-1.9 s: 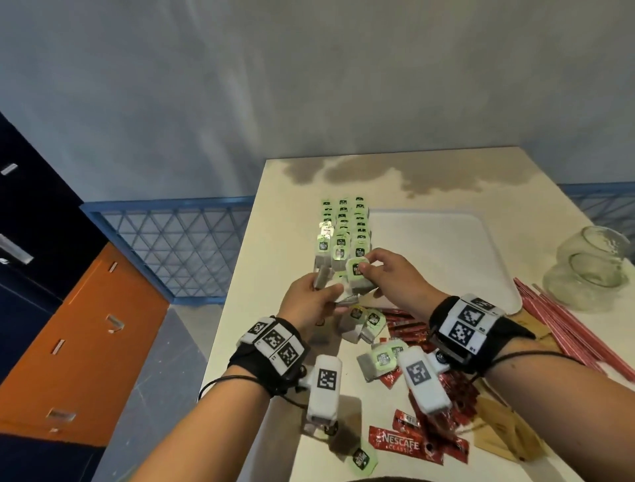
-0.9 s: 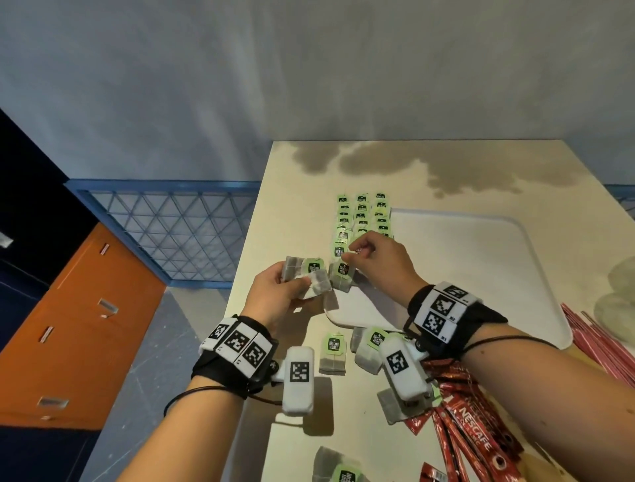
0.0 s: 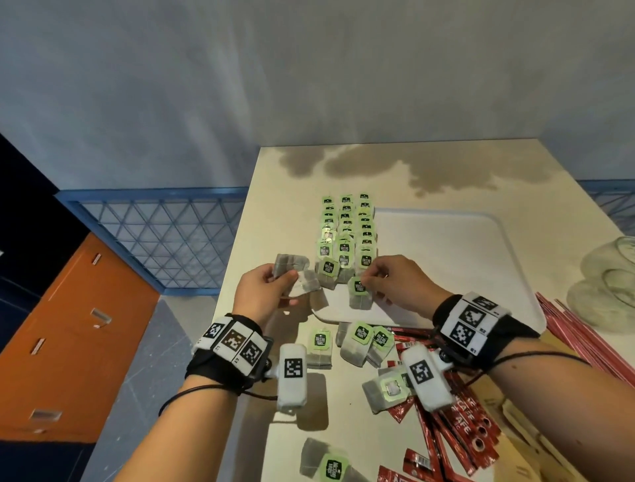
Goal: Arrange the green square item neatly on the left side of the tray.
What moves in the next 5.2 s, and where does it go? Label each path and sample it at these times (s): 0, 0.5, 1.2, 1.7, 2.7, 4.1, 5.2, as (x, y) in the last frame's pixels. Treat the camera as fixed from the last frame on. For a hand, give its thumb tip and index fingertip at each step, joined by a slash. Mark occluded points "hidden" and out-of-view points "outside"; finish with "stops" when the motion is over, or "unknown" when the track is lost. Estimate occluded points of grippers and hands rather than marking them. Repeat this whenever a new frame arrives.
green-tagged tea bag: (359, 291) (347, 275) stops
green-tagged tea bag: (308, 281) (313, 279) (370, 266) (371, 282) stops
green-tagged tea bag: (291, 264) (293, 264) (325, 283) (315, 278) (327, 276) (327, 281) (327, 281)
green-tagged tea bag: (328, 468) (328, 468) (328, 468) (328, 468) (328, 468) (328, 468) (379, 404)
green-tagged tea bag: (357, 341) (357, 341) (357, 341) (357, 341) (357, 341) (352, 350) (360, 361)
left hand: (295, 272)/(296, 272) (300, 274)/(301, 268) (318, 287)/(322, 275) (306, 294)/(312, 274) (323, 272)/(319, 272) (333, 377)/(319, 368) (369, 440)/(359, 394)
right hand: (363, 278)/(366, 284) (350, 262)/(353, 259) (387, 265)/(382, 267) (378, 269)/(383, 279) (380, 269)/(385, 266) (350, 356)/(351, 327) (378, 399)/(375, 397)

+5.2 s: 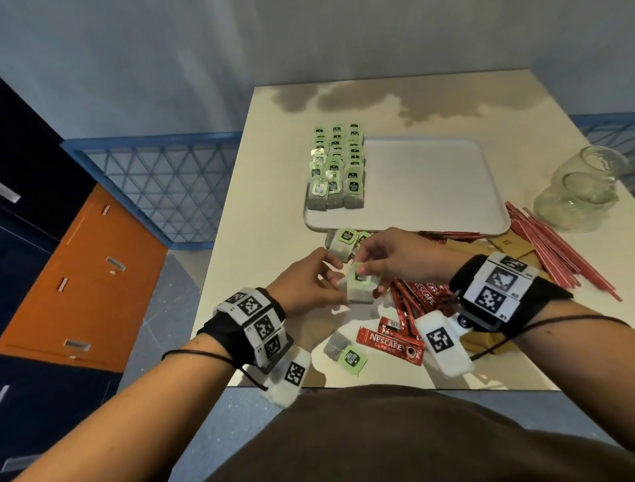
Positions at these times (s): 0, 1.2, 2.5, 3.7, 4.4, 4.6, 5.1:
green-tagged tea bag: (346, 355) (350, 240) hidden hidden hidden hidden hidden
green-tagged tea bag: (342, 242) hidden (342, 248) (346, 245) (350, 244) (354, 212) (355, 195)
left hand: (350, 303)/(343, 272) (334, 226)/(336, 232) (339, 260)/(325, 247) (327, 248)/(312, 254) (339, 240)/(333, 241) (332, 217)/(323, 225) (312, 197)/(310, 208)
right hand: (358, 271)/(355, 270) (352, 225)/(350, 225) (341, 226)/(344, 226) (348, 237)/(351, 226) (349, 233)/(357, 234) (361, 207)/(366, 208) (363, 187)/(368, 189)

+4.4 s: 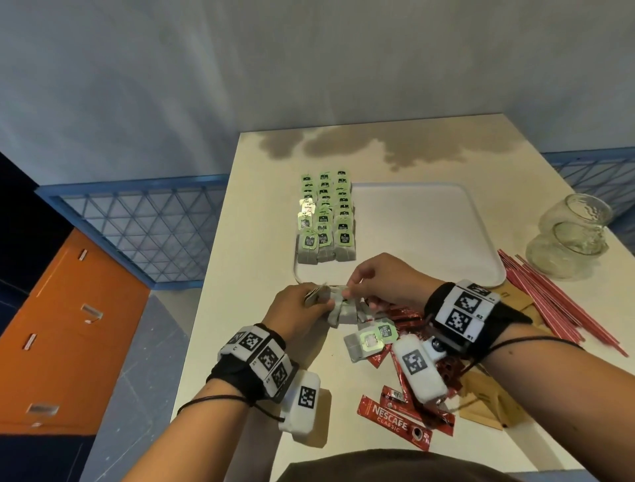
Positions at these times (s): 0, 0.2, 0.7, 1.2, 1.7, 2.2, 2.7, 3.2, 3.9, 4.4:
green-tagged tea bag: (344, 306) (347, 272) (347, 250) hidden hidden hidden hidden hidden hidden hidden
green-tagged tea bag: hidden hidden hidden (332, 240) (324, 237) (328, 254) (324, 246) hidden hidden hidden
green-tagged tea bag: hidden hidden hidden hidden hidden hidden (301, 244) (323, 241) (313, 261) (306, 256)
left hand: (332, 300)/(326, 301) (324, 278)/(315, 286) (302, 255)/(300, 266) (323, 238)/(319, 244) (321, 245)/(320, 255) (291, 250)/(297, 256) (300, 250)/(306, 253) (326, 246)/(327, 239) (263, 252)/(280, 255) (269, 252)/(275, 254)
right hand: (343, 295)/(352, 295) (354, 267)/(359, 267) (354, 241)/(359, 243) (328, 234)/(334, 238) (335, 232)/(335, 221) (330, 248)/(336, 249) (317, 228)/(324, 226) (327, 231)/(334, 235) (318, 249)/(323, 255) (307, 244)/(314, 242)

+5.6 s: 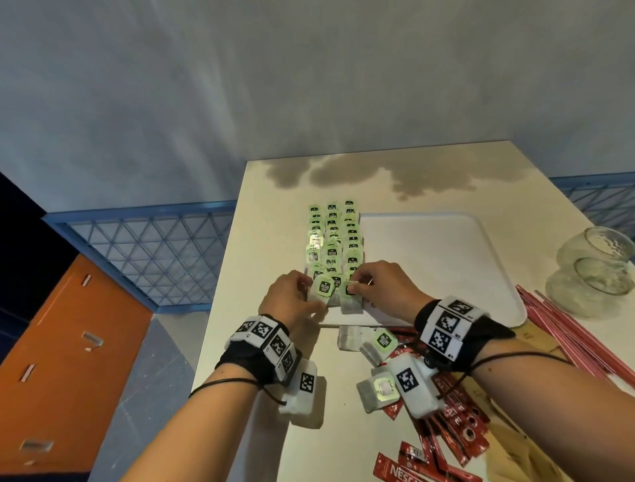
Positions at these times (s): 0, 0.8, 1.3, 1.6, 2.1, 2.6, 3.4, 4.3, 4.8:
green-tagged tea bag: (322, 289) (340, 296) stops
green-tagged tea bag: (379, 345) (379, 345) (379, 345) (379, 345) (365, 349) (355, 350) (367, 346) hidden hidden
green-tagged tea bag: (379, 391) (379, 391) (379, 391) (379, 391) (379, 391) (379, 391) (379, 391) (355, 367) (307, 316)
green-tagged tea bag: hidden hidden hidden (401, 378) (401, 378) (401, 378) (401, 378) (386, 369) (373, 299)
left hand: (326, 305)/(310, 282) (304, 287)/(302, 282) (337, 308)/(343, 296) (345, 313)/(349, 304) (345, 351)/(343, 339) (340, 367)/(331, 356) (385, 358)/(375, 346) (375, 390)/(356, 375) (319, 322)/(313, 336)
right hand: (348, 286)/(352, 288) (359, 276)/(360, 269) (361, 302)/(362, 282) (367, 306)/(369, 288) (373, 357)/(382, 333) (359, 366)/(353, 337) (373, 351)/(376, 339) (398, 376)/(401, 370) (376, 300)/(363, 291)

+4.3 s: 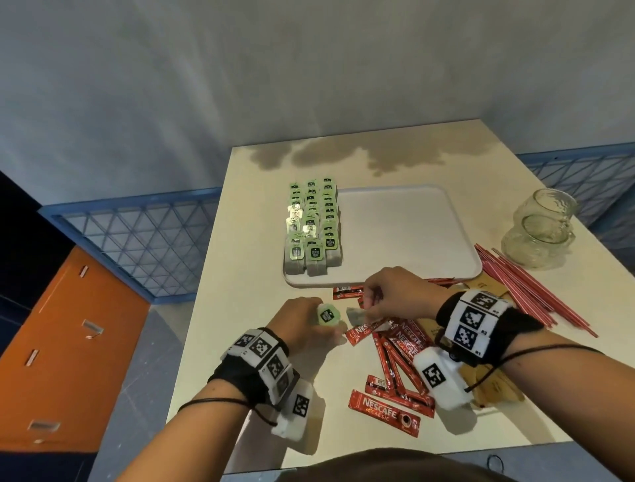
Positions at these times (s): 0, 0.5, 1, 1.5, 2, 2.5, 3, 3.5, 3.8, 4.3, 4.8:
green-tagged tea bag: (328, 315) (286, 275) (269, 263) (292, 250) (253, 262) (271, 250) (317, 257) (312, 265) hidden hidden hidden
green-tagged tea bag: (357, 317) (346, 259) (333, 257) hidden hidden hidden hidden hidden hidden hidden hidden
green-tagged tea bag: hidden hidden (290, 274) (311, 254) (301, 265) stops
green-tagged tea bag: hidden hidden hidden hidden hidden hidden (275, 251) (276, 258) (296, 246) (315, 250) (333, 255)
left hand: (345, 332)/(329, 322) (296, 279)/(292, 292) (279, 263)/(278, 272) (304, 249)/(304, 262) (254, 260)/(272, 270) (271, 261)/(277, 254) (270, 244)/(281, 247) (269, 255)/(275, 250) (288, 244)/(285, 235) (322, 225)/(315, 228) (320, 251)/(318, 239)
right hand: (365, 319)/(367, 313) (347, 257)/(335, 250) (335, 253)/(332, 241) (308, 251)/(309, 247) (307, 258)/(311, 259) (295, 241)/(299, 234) (319, 250)/(325, 252) (311, 258)/(318, 260) (300, 245)/(308, 238) (318, 238)/(319, 235) (342, 256)/(344, 259)

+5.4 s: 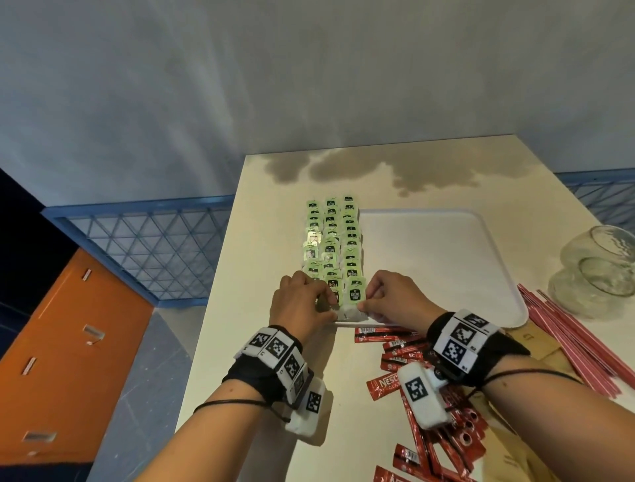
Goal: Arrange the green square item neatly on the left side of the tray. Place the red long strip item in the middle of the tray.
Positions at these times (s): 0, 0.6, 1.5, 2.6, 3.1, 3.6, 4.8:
bunch of red Nescafe sachets: (417, 378) (417, 378) (407, 368) (398, 332) (377, 333) (359, 271) (332, 218)
red Nescafe sachet: hidden hidden hidden (448, 368) (419, 339) (396, 286) (380, 220)
left hand: (337, 313)/(335, 299) (406, 417)/(398, 402) (392, 435)/(381, 396) (382, 361)/(371, 353) (371, 379)/(364, 367) (380, 274)/(382, 283) (357, 211)/(350, 221)
right hand: (359, 306)/(370, 297) (420, 381)/(417, 364) (447, 417)/(463, 389) (436, 364)/(450, 366) (410, 336)/(419, 335) (391, 279)/(398, 292) (402, 216)/(399, 223)

